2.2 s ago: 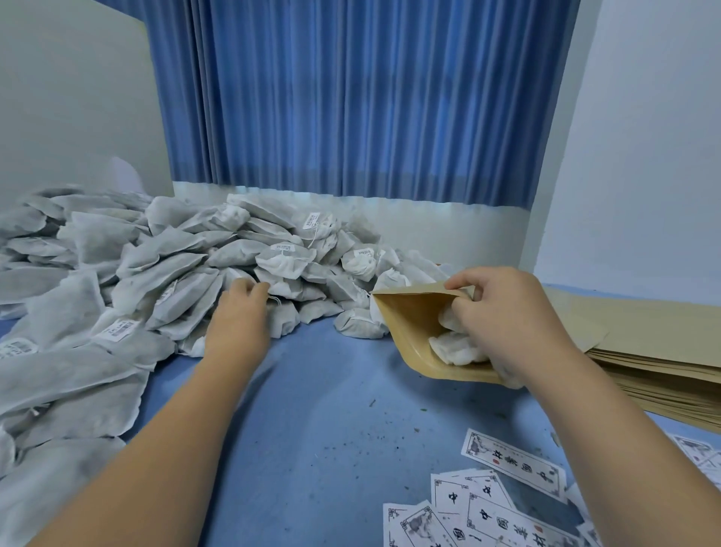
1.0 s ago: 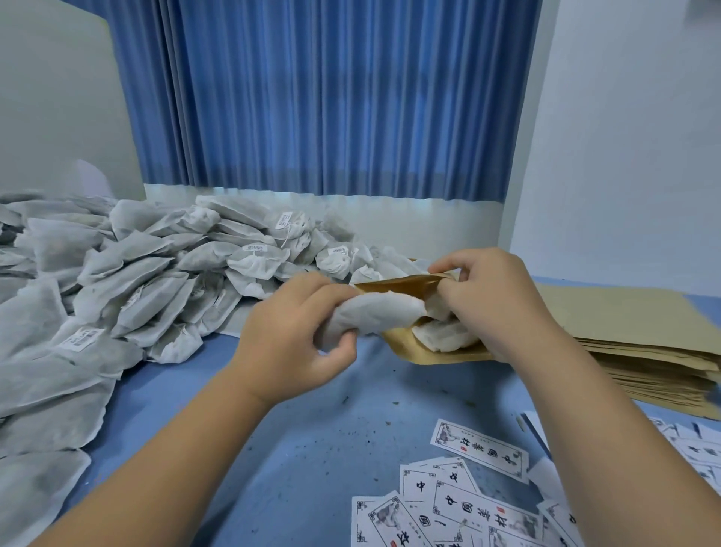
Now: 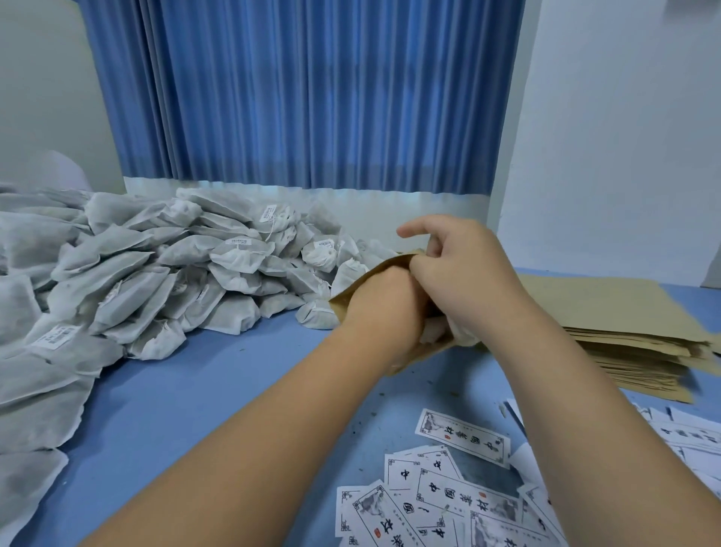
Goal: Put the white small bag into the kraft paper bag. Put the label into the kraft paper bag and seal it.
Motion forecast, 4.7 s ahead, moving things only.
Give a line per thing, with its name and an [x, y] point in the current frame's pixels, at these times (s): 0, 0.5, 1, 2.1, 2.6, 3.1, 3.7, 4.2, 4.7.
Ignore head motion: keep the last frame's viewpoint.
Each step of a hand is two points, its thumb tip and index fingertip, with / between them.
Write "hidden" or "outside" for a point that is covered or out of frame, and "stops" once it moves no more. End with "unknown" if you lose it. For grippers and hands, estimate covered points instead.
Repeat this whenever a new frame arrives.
kraft paper bag: [422, 316] [449, 306] [452, 314] [503, 320] [510, 319] [547, 308] [548, 308] [520, 320] [529, 327]
small white sachet: [433, 327] [449, 297] [447, 305] [484, 309] hidden hidden hidden hidden hidden
printed paper label: [463, 436] [463, 436] [463, 436] [457, 432] [515, 334] hidden hidden hidden hidden
left hand: [424, 307]/[418, 303] [420, 264]/[407, 220] [409, 270]/[440, 267] [444, 284]/[465, 272] [471, 287]/[483, 272] [494, 288]/[512, 279] [496, 283]/[508, 267] [488, 286]/[508, 275] [472, 281]/[499, 275]
right hand: [425, 256]/[394, 232] [459, 252]/[436, 246] [420, 257]/[420, 231] [473, 436]/[509, 448] [547, 334]/[547, 347] [502, 343]/[490, 325] [490, 330]/[490, 338] [510, 314]/[533, 339] [533, 414]/[532, 354]

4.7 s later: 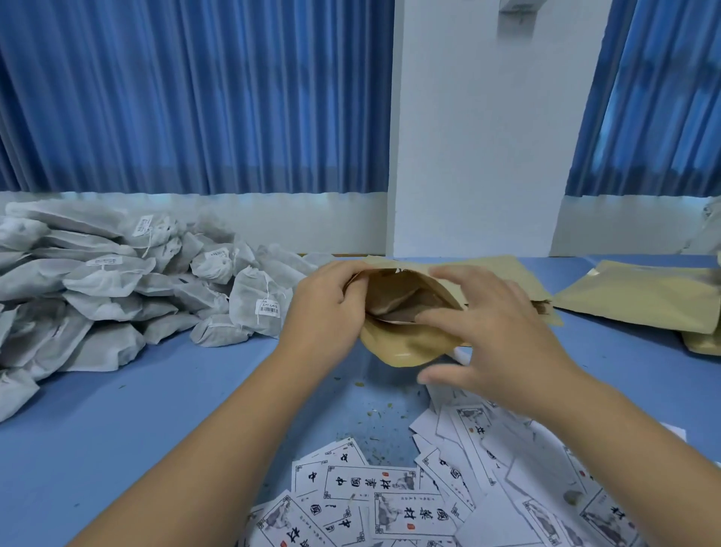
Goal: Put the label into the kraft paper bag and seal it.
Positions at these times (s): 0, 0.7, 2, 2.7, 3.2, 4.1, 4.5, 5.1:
kraft paper bag: [411, 310] [398, 309] [360, 405] [360, 399] [374, 394] [378, 402] [385, 392] [383, 401]
left hand: [358, 275]/[381, 266] [417, 396]/[436, 332] [306, 500]/[336, 453] [374, 536]/[370, 473] [246, 497]/[254, 489] [247, 496]/[239, 513] [301, 503]/[300, 507] [326, 499]/[321, 505]
right hand: [421, 387]/[416, 333] [433, 350]/[430, 356] [409, 498]/[378, 479] [434, 488]/[409, 504] [453, 448]/[424, 446] [490, 448]/[487, 453] [478, 445]/[484, 444] [472, 462]/[458, 464]

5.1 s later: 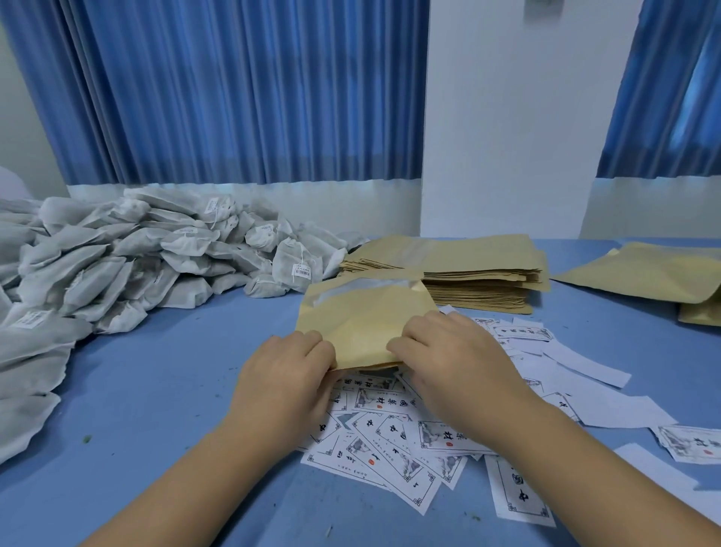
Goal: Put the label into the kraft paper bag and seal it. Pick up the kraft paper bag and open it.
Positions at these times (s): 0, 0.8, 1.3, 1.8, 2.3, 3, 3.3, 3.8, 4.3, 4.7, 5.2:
kraft paper bag: [364, 321] [361, 321] [361, 320] [357, 320] [346, 337] [500, 299] [668, 287] outside [659, 269] stops
left hand: [323, 383]/[316, 379] [343, 384]/[339, 376] [323, 361]/[307, 373] [300, 364]/[300, 368] [231, 379]/[232, 351] [415, 320]/[421, 322] [570, 314]/[567, 320] [693, 252]/[679, 252] [599, 274]/[605, 274] [420, 272]/[430, 272] [369, 293]/[374, 293]
right hand: [427, 369]/[411, 365] [413, 368]/[407, 367] [411, 355]/[420, 354] [414, 337]/[409, 336] [391, 369]/[394, 317] [590, 343]/[585, 307] outside outside outside [555, 277]/[555, 277] [470, 287]/[478, 244]

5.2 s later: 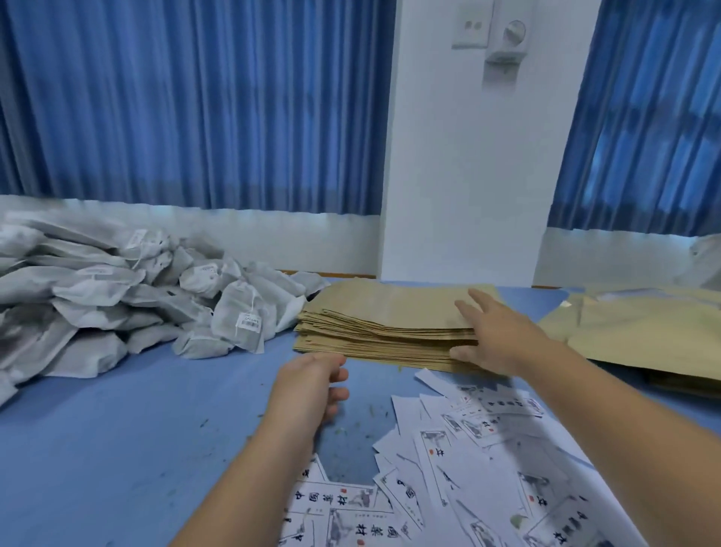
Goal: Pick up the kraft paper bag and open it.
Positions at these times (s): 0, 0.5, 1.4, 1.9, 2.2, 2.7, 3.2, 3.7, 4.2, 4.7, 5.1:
kraft paper bag: [400, 305] [408, 309] [440, 325] [426, 331] [431, 332] [433, 346] [422, 349] [416, 344] [405, 342] [390, 331] [410, 329]
left hand: [340, 362]/[346, 363] [353, 362]/[360, 358] [358, 359]/[373, 353] [353, 342]/[366, 344] [357, 354]/[368, 355] [358, 346]/[368, 357] [359, 355]/[362, 356] [370, 349]/[365, 342] [359, 365]/[350, 346] [339, 365]/[332, 344] [340, 365]/[343, 357]
right hand: [450, 349]/[455, 298] [479, 324]/[451, 317] [328, 339]/[333, 340] [339, 352]/[341, 351] [354, 359]/[352, 348] [359, 360]/[364, 355] [378, 350]/[377, 357] [371, 338]/[377, 347] [377, 331]/[375, 340] [361, 363]/[352, 365] [354, 361]/[356, 370]

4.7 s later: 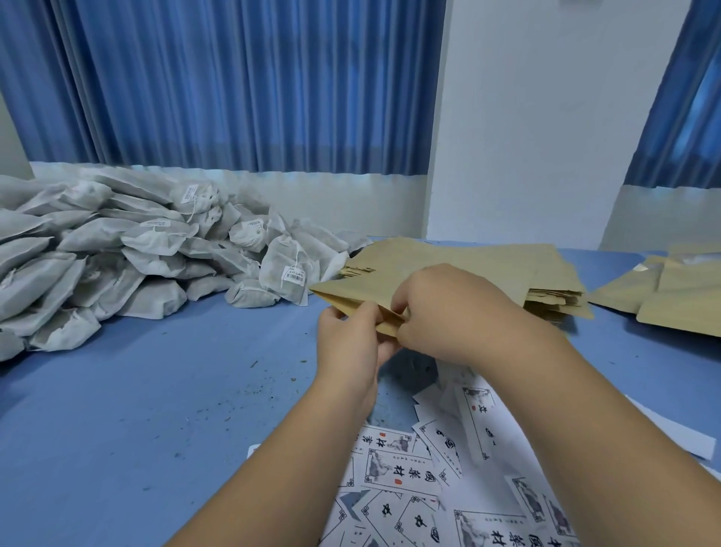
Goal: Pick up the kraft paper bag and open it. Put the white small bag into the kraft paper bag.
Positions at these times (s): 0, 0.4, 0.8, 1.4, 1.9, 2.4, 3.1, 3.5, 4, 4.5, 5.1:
kraft paper bag: [434, 288] [454, 285] [410, 283] [411, 282] [407, 273] [423, 271] [426, 268] [426, 264] [424, 267] [423, 271] [447, 275]
small white sachet with barcode tag: [285, 268] [285, 268] [285, 268] [285, 268] [293, 268] [300, 288] [315, 292] [335, 306] [340, 320] [335, 332] [365, 284]
left hand: [380, 318]/[373, 297] [381, 318]/[385, 310] [366, 332]/[368, 317] [336, 251]/[342, 256] [306, 272]/[275, 254] [312, 284]/[303, 281] [299, 284]/[306, 274] [331, 311]/[325, 312] [347, 327]/[327, 329] [342, 339]/[343, 298] [369, 285]/[398, 250]
right hand: [403, 316]/[393, 318] [396, 313]/[398, 321] [431, 246]/[420, 249] [433, 262]/[421, 278] [433, 251]/[418, 253] [441, 248]/[434, 246] [445, 245]/[425, 249] [448, 237]/[422, 231] [446, 240]/[416, 234] [444, 245]/[415, 239] [438, 249]/[420, 257]

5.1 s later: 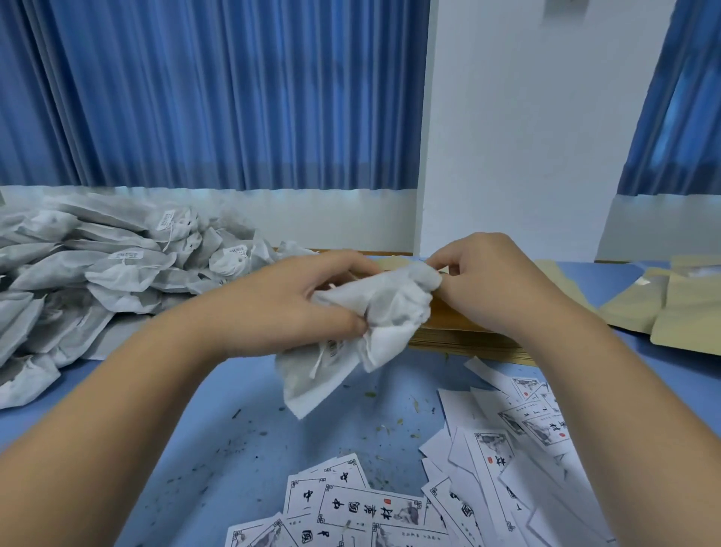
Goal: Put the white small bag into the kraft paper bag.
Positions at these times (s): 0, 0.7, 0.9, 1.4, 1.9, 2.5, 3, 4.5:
kraft paper bag: [451, 307] [412, 318] [408, 312] [394, 304] [398, 306] [398, 309] [399, 310] [435, 313]
small white sachet with barcode tag: [360, 327] [358, 348] [361, 342] [393, 327] [389, 315] [392, 319] [391, 321] hidden
small white sachet: [213, 331] [213, 331] [213, 331] [213, 331] [213, 331] [231, 320] [256, 319] [442, 364]
left hand: [365, 329]/[397, 285] [358, 318]/[334, 331] [392, 325]/[378, 322] [380, 314]/[367, 320] [244, 336]/[253, 298] [264, 339]/[240, 295] [270, 342]/[257, 332] [412, 325]/[396, 330]
right hand: [439, 277]/[420, 287] [384, 295]/[362, 300] [388, 287]/[352, 288] [390, 271]/[361, 273] [416, 280]/[385, 274] [414, 285]/[381, 284] [414, 290]/[386, 297] [415, 279]/[383, 284]

